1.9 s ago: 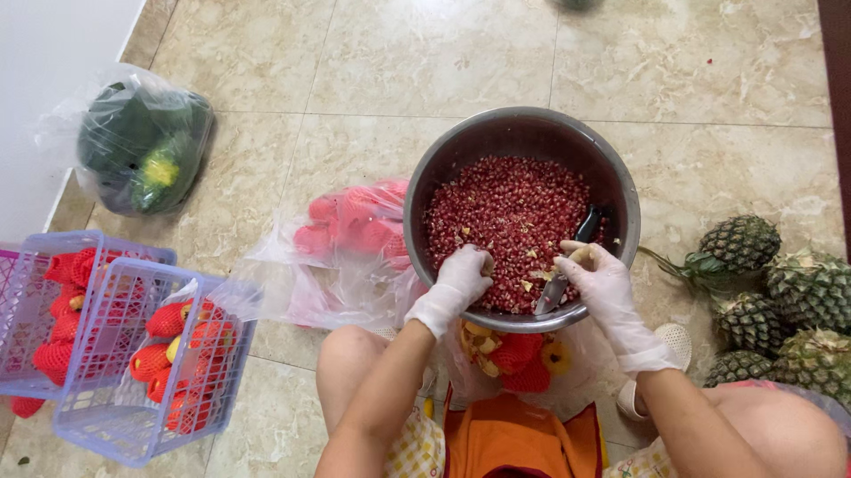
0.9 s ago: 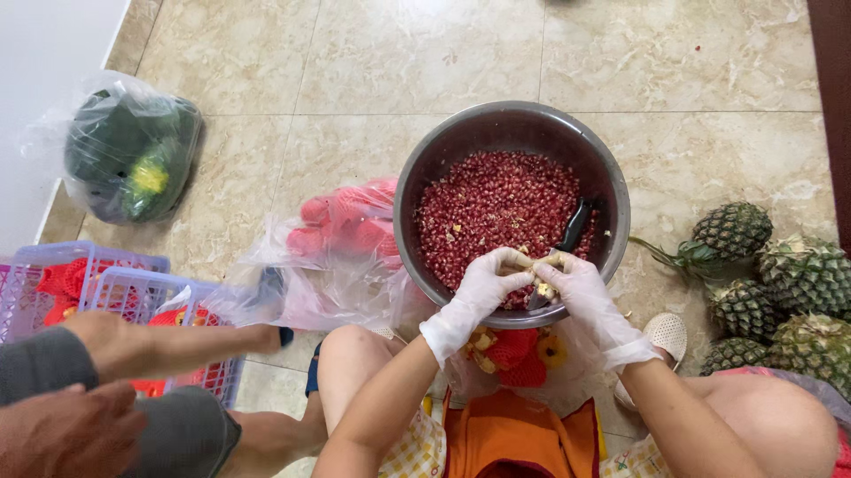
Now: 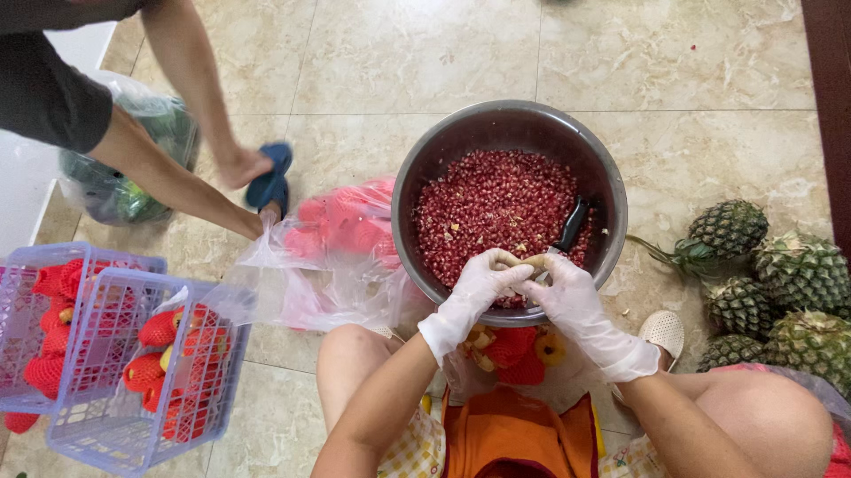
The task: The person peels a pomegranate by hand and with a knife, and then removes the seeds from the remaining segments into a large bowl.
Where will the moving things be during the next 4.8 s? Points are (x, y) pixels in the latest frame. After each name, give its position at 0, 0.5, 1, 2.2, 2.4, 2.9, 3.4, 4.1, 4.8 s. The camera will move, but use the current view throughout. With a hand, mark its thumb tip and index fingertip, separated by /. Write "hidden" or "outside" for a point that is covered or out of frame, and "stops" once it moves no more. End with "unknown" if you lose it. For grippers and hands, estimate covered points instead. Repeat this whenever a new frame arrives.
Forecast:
pale pomegranate pith scraps: (535, 272) (534, 274) (530, 279) (565, 276) (563, 277) hidden hidden hidden hidden
small pomegranate membrane pieces: hidden hidden hidden hidden hidden hidden (531, 275) (556, 252) (525, 245)
left hand: (526, 268)/(522, 267) (526, 274)/(521, 275) (517, 273)/(521, 271) (509, 279)/(512, 269) (530, 283)/(532, 270) (518, 289)/(511, 279) (481, 259)/(481, 257) (454, 232)/(451, 224) (468, 246)/(468, 236)
right hand: (522, 280)/(528, 264) (523, 282)/(528, 270) (527, 275)/(524, 274) (570, 259)/(561, 253) (571, 270)/(561, 260) (516, 359)/(494, 336) (528, 277)/(531, 273) (557, 255)/(550, 250) (512, 256)/(520, 249)

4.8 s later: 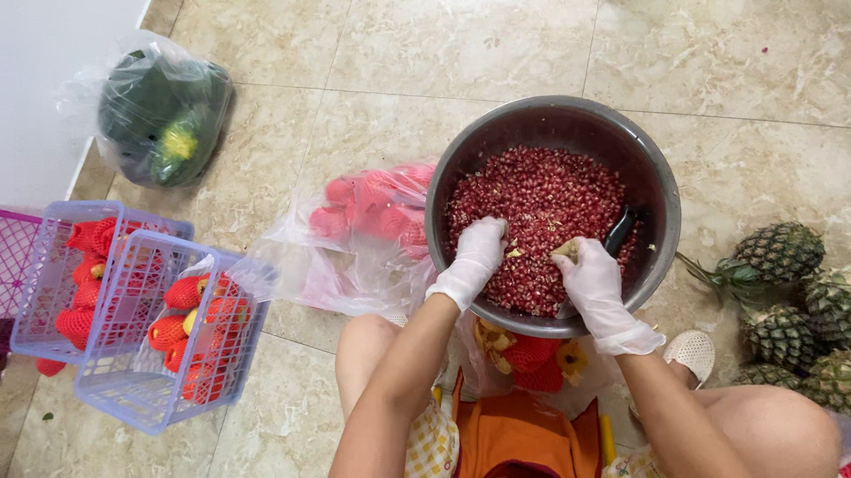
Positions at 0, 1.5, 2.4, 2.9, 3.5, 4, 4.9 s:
left hand: (504, 244)/(505, 234) (532, 255)/(530, 251) (541, 262)/(549, 256) (483, 232)/(492, 229) (505, 239)/(514, 230) (541, 259)/(536, 235) (517, 236)/(523, 234)
right hand: (551, 261)/(561, 254) (579, 266)/(578, 257) (569, 273)/(560, 262) (579, 256)/(569, 251) (575, 261)/(562, 242) (550, 271)/(541, 259) (549, 263)/(554, 252)

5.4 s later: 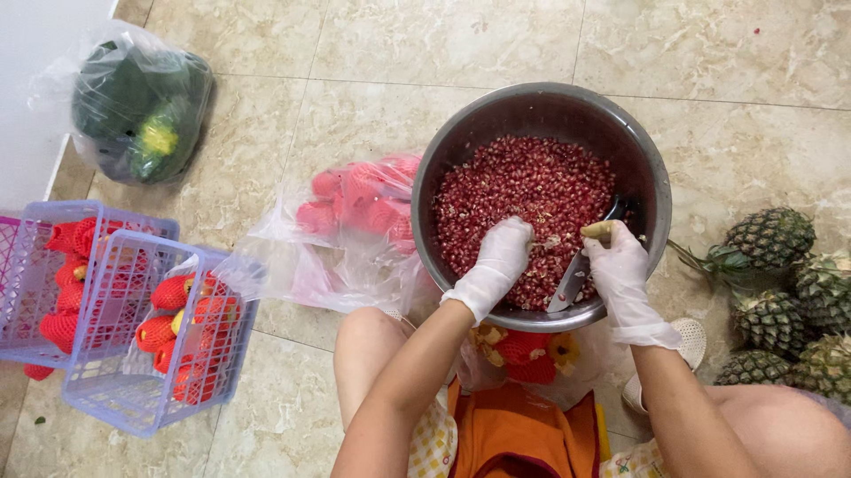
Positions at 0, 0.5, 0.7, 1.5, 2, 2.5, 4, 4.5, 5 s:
small pomegranate membrane pieces: (593, 235) (554, 236) (560, 237) (558, 260) (572, 264) (562, 268) (562, 254) (568, 238) (566, 292)
left hand: (523, 241)/(527, 239) (555, 247)/(551, 235) (551, 243)/(554, 240) (538, 255)/(543, 254) (536, 260)/(536, 254) (540, 267)/(551, 261) (548, 265)/(553, 255) (553, 250)/(556, 242) (553, 292)/(555, 284)
right hand: (586, 237)/(585, 232) (558, 238)/(558, 233) (565, 240)/(562, 228) (565, 281)/(557, 255) (573, 271)/(566, 258) (568, 269)/(565, 263) (557, 271)/(554, 264) (560, 245)/(560, 241) (568, 306)/(563, 298)

